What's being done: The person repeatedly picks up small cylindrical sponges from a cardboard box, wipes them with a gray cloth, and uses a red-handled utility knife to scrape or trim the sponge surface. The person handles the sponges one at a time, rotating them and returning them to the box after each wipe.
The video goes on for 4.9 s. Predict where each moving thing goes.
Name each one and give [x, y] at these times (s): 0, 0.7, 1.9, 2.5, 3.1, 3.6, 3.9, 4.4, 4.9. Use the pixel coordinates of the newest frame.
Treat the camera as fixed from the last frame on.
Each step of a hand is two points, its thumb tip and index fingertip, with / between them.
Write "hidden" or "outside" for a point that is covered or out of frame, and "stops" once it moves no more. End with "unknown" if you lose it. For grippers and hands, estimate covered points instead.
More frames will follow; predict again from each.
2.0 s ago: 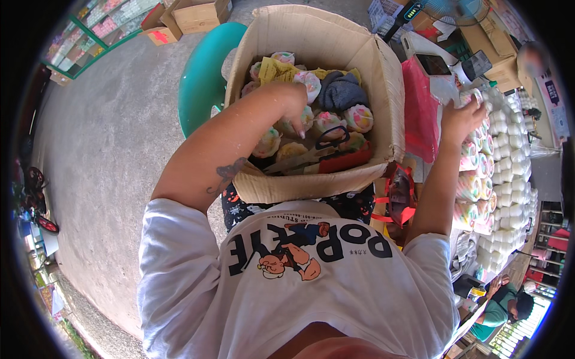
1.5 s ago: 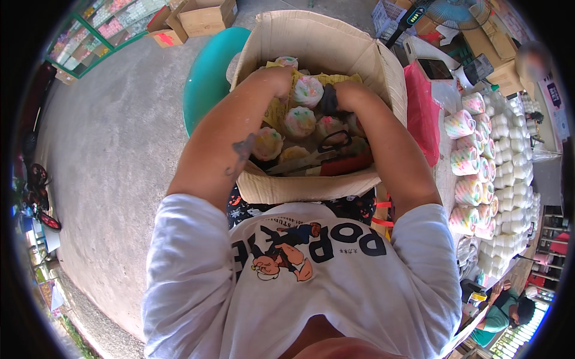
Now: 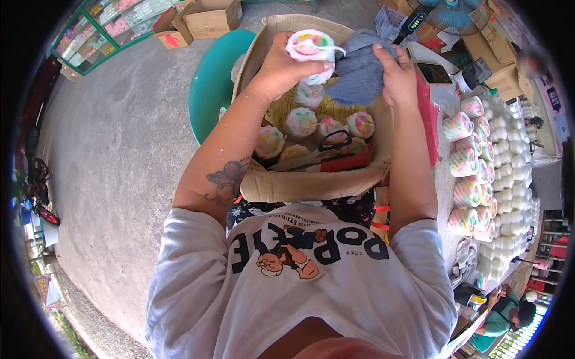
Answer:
white cylinder with pastel swirls and a wick: [311, 54] [313, 54] [325, 71] [321, 66] [335, 81] [327, 88] [328, 89] [328, 75] [326, 78]
gray cloth: [361, 68] [371, 105] [341, 65] [355, 137] [374, 104] [372, 97] [350, 121] [368, 102] [348, 108]
left hand: [329, 66]/[306, 40] [317, 69]/[314, 32] [329, 85]/[332, 49] [330, 87]/[316, 45] [339, 102]/[336, 61] [328, 101]/[327, 67] [328, 106]/[332, 68] [340, 101]/[321, 61] [333, 99]/[329, 57]
right hand: [373, 47]/[376, 43] [371, 82]/[373, 70] [337, 79]/[347, 57] [360, 126]/[363, 115] [415, 51]/[404, 48] [314, 66]/[330, 69] [323, 56]/[338, 64] [395, 76]/[391, 67] [349, 96]/[347, 73]

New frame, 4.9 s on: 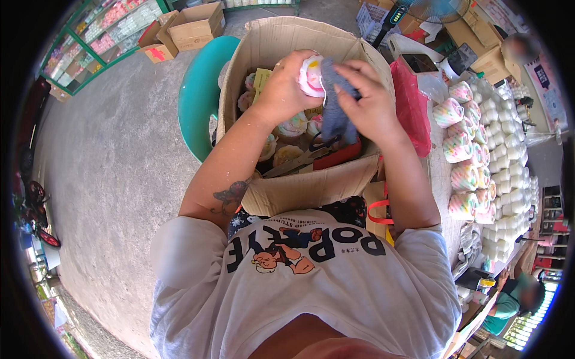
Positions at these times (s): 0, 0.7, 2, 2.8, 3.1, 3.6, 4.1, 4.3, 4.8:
white cylinder with pastel swirls and a wick: [313, 76] [314, 79] [306, 69] [308, 67] [302, 64] [295, 66] [292, 69] [293, 63] [286, 65]
gray cloth: [338, 103] [329, 108] [320, 117] [327, 105] [333, 101] [344, 104] [291, 109] [316, 121] [317, 96]
left hand: [322, 96]/[314, 55] [319, 91]/[317, 56] [311, 77]/[303, 45] [317, 83]/[302, 45] [322, 85]/[299, 51] [276, 37]/[302, 52] [287, 45]/[294, 57] [274, 37]/[294, 50] [264, 38]/[291, 49]
right hand: [338, 92]/[333, 69] [342, 103]/[328, 95] [335, 106]/[318, 92] [335, 103]/[317, 91] [350, 84]/[337, 66] [359, 82]/[358, 69] [310, 111]/[293, 89] [314, 137]/[290, 127] [337, 122]/[329, 111]

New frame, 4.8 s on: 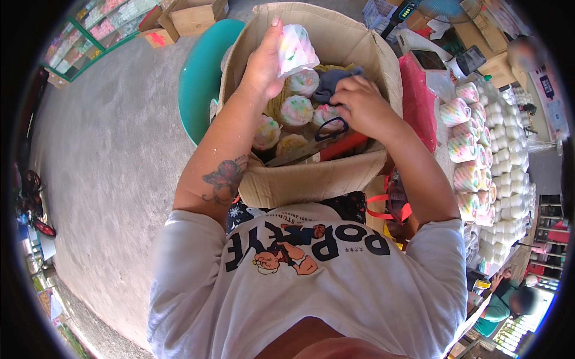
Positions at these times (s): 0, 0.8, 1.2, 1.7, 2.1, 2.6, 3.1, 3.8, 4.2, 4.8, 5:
white cylinder with pastel swirls and a wick: [296, 50] [303, 56] [304, 56] [305, 59] [308, 60] [309, 60] [309, 60] [315, 67] [319, 71] [321, 78] [321, 81]
red-handled utility knife: [337, 149] [336, 153] [339, 156] [389, 96] [344, 84] [347, 80] [346, 80] [357, 74] [357, 81] [366, 79] [364, 76]
left hand: [274, 20]/[301, 34] [284, 21]/[313, 39] [284, 22]/[313, 38] [295, 26]/[318, 45] [296, 26]/[316, 46] [297, 25]/[314, 45] [297, 28]/[316, 46] [310, 32]/[327, 52] [318, 36]/[332, 55] [323, 43]/[335, 61] [325, 45]/[335, 63]
right hand: [344, 112]/[337, 101] [349, 158]/[346, 145] [354, 156]/[343, 148] [378, 114]/[378, 99] [343, 105]/[344, 76] [344, 101]/[347, 75] [346, 99]/[348, 74] [360, 92]/[360, 68] [361, 99]/[354, 74] [368, 98]/[361, 73] [366, 96]/[359, 71]

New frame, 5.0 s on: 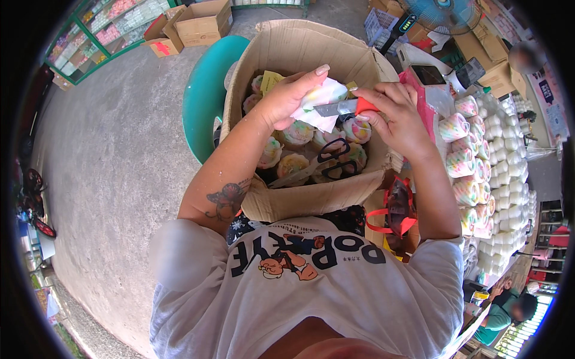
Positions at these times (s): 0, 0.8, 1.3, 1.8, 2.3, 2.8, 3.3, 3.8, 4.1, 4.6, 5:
white cylinder with pastel swirls and a wick: [321, 102] [320, 110] [319, 110] [315, 85] [313, 73] [312, 76] [318, 83] [318, 86] [320, 90] [320, 93] [321, 96]
red-handled utility knife: [360, 106] [366, 106] [368, 104] [378, 104] [375, 100] [352, 109] [356, 104] [358, 107] [362, 104] [364, 107] [373, 103]
left hand: [324, 67]/[334, 84] [328, 75]/[334, 91] [328, 76]/[333, 90] [301, 53]/[329, 69] [287, 47]/[319, 60] [301, 55]/[320, 60] [310, 63]/[330, 69] [310, 65]/[329, 70] [315, 70]/[331, 74] [314, 72]/[332, 79] [316, 76]/[333, 79]
right hand: [364, 117]/[357, 93] [372, 116]/[365, 92] [374, 117]/[368, 92] [374, 102]/[362, 97] [372, 91]/[350, 79] [355, 121]/[350, 98] [354, 118]/[352, 95] [351, 122]/[354, 95] [360, 118]/[364, 93] [362, 121]/[362, 98] [376, 114]/[376, 93]

